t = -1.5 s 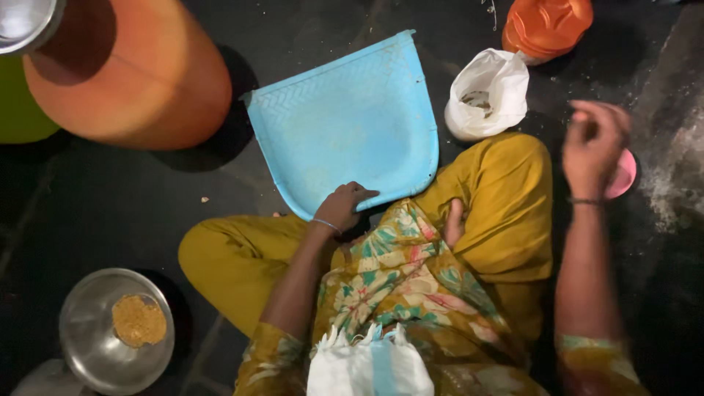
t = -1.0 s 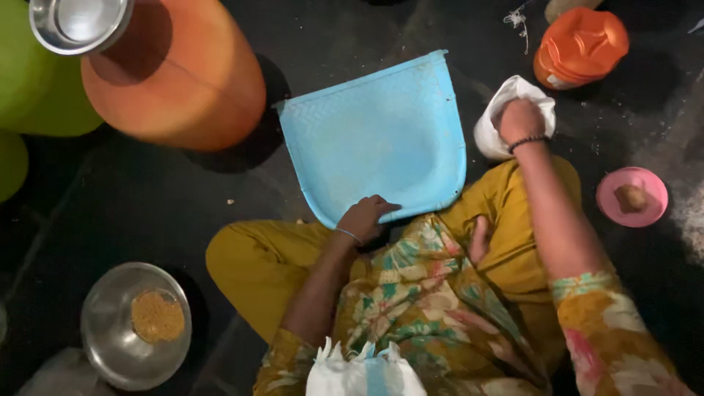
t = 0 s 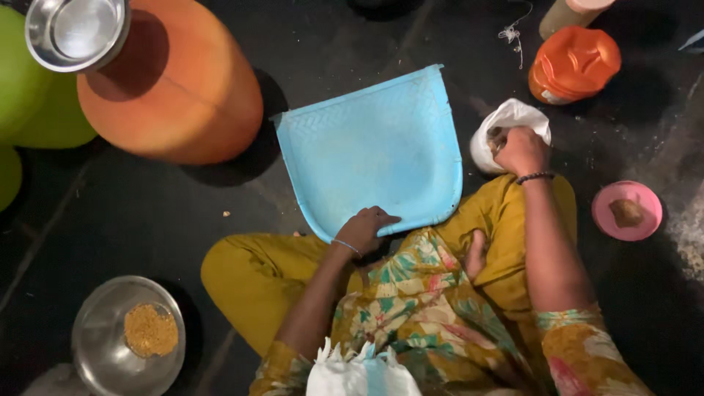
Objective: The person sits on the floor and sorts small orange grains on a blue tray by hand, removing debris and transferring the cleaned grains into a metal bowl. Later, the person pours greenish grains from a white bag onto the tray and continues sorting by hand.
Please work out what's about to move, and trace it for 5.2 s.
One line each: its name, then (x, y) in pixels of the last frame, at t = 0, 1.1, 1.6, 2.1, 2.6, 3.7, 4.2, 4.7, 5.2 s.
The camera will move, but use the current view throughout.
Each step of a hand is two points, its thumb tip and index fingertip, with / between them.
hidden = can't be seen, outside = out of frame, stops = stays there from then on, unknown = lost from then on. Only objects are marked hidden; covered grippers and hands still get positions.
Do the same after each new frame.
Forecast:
white bag: (508, 132) (516, 136) (518, 118) (526, 120) (530, 125) (531, 137) (632, 241) (634, 245) (636, 239)
small tan chunk: hidden hidden (544, 132) (561, 131) (565, 133) (682, 234) outside (657, 223) hidden
left hand: (377, 234)/(399, 218) (489, 203)/(500, 176) (499, 121)/(509, 96) (516, 127)/(518, 103) (525, 131)/(522, 121) (521, 125)/(535, 117) (619, 236)/(653, 214) (623, 261)/(663, 232) (610, 260)/(673, 215)
right hand: (501, 145)/(497, 136) (498, 154)/(508, 128) (524, 130)/(538, 114) (541, 131)/(563, 115) (555, 131)/(559, 117) (669, 231)/(691, 228) outside (620, 252)/(638, 241) (631, 230)/(650, 216)

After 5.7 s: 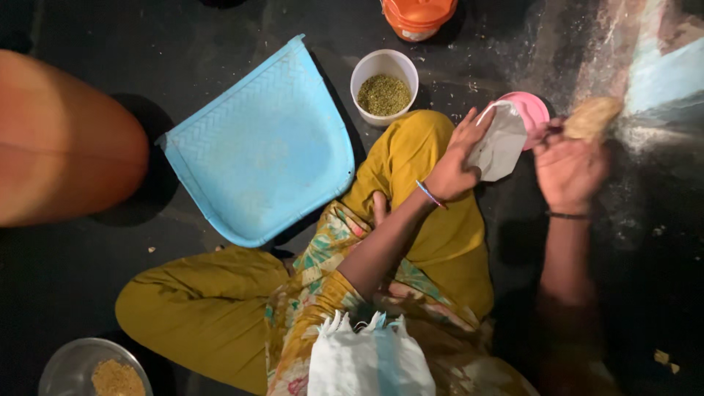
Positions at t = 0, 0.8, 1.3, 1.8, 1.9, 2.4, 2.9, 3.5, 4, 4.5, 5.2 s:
white bag: (498, 141) (498, 146) (519, 127) (494, 60) stops
thin pale flat piece: hidden hidden hidden hidden hidden hidden hidden hidden hidden (373, 77) (389, 66)
left hand: (477, 173)/(494, 112) (472, 170)/(483, 106) (431, 211)/(449, 178) (284, 195)/(290, 167) (240, 181)/(243, 153) (220, 176)/(223, 166) (237, 176)/(242, 165) (238, 179)/(245, 167) stops
right hand: (601, 134)/(568, 124) (499, 187)/(518, 137) (541, 114)/(538, 111) (533, 70)/(547, 46) (477, 68)/(478, 61) (374, 74)/(385, 77) (374, 84)/(383, 84) (390, 87)/(395, 95) (390, 91)/(389, 90) (363, 88)/(365, 78) (390, 69)/(396, 72)

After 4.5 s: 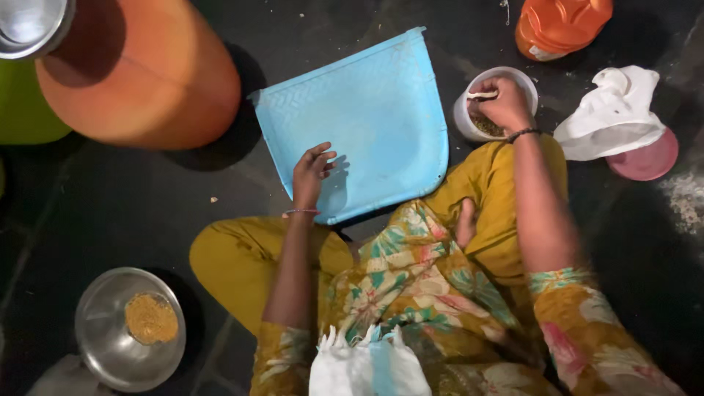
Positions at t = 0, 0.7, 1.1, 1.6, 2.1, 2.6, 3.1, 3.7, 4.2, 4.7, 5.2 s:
white bag: (611, 114) (611, 114) (611, 114) (633, 107) (641, 103) (652, 107) (651, 118) (628, 134) stops
thin pale flat piece: (482, 95) (517, 91) (620, 153) hidden hidden hidden hidden hidden hidden hidden hidden
handful of greenish grains: hidden hidden hidden hidden hidden hidden hidden hidden hidden (515, 88) (407, 139)
left hand: (322, 156)/(328, 146) (322, 159)/(327, 149) (321, 159)/(326, 149) (320, 159)/(323, 150) (319, 160)/(323, 151) (318, 160)/(323, 149) (320, 160)/(326, 150) (319, 162)/(326, 151) (326, 161)/(332, 151) (326, 163)/(333, 153) (331, 165)/(339, 156)
right hand: (468, 103)/(472, 94) (519, 95)/(521, 98) (623, 158)/(628, 156) (628, 120)/(628, 115) (619, 132)/(681, 115) (699, 121)/(700, 111) (669, 108)/(678, 98) (463, 109)/(459, 103) (487, 90)/(481, 99) (509, 71)/(517, 78) (398, 125)/(399, 129)

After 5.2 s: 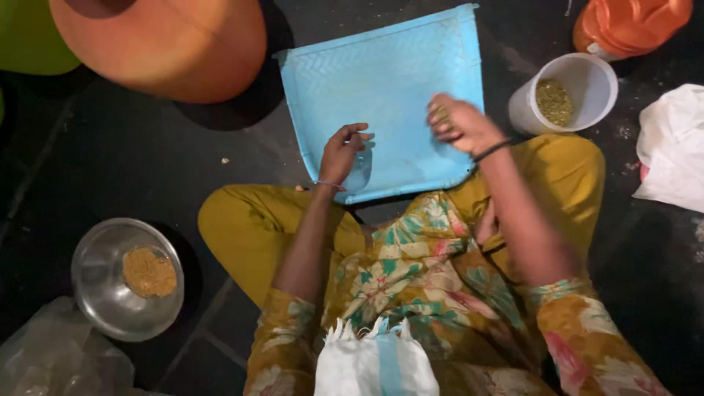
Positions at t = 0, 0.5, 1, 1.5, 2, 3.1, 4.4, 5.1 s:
blue winnowing tray: (385, 105) (385, 105) (385, 105) (393, 109) (381, 112) (398, 97) stops
handful of greenish grains: (443, 118) (398, 129) (398, 129) (398, 129) (398, 129) (403, 126) (411, 123) (411, 123)
left hand: (357, 135)/(366, 126) (362, 138)/(366, 130) (317, 116)/(314, 105) (311, 118)/(312, 107) (430, 190)/(434, 172) (324, 85)/(324, 71) (402, 116)/(395, 119) (395, 116)/(390, 114)
right hand: (436, 101)/(437, 106) (457, 119)/(448, 110) (458, 111)/(464, 104) (456, 107)/(472, 104) (467, 109)/(481, 118) (418, 137)/(426, 108) (423, 131)/(422, 120) (427, 125)/(426, 113)

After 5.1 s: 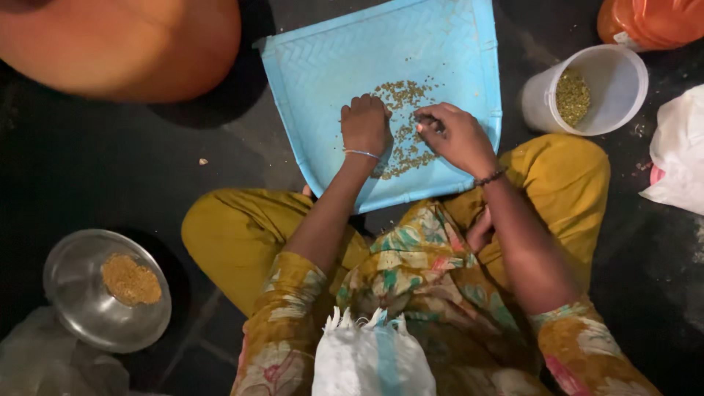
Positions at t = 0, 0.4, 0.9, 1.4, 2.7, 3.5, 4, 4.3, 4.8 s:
left hand: (386, 115)/(381, 114) (288, 67)/(285, 69) (379, 94)/(373, 85) (396, 112)/(392, 107) (398, 116)/(394, 104) (395, 105)/(393, 102) (388, 89)/(383, 85) (351, 71)/(343, 71) (274, 81)/(266, 71)

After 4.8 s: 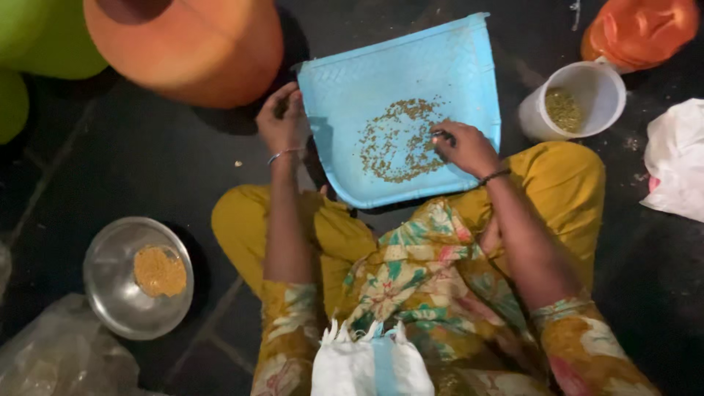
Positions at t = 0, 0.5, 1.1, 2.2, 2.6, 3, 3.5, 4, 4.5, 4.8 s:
orange plastic lid: (647, 26) (647, 26) (647, 26) (653, 35) (671, 40) (702, 57) outside (531, 47) (402, 121) (406, 122)
left hand: (299, 92)/(293, 83) (301, 96)/(301, 92) (309, 99)/(306, 96) (320, 100)/(319, 96) (320, 100)/(320, 95) (318, 99)/(318, 96) (317, 101)/(316, 98) (347, 95)/(335, 69) (377, 110)/(374, 73) (365, 108)/(360, 88)
right hand: (435, 142)/(433, 130) (433, 146)/(433, 136) (478, 114)/(490, 123) (611, 96)/(645, 67) (624, 93)/(650, 67) (696, 82)/outside outside (560, 93)/(546, 94) (441, 134)/(431, 140) (444, 133)/(432, 135)

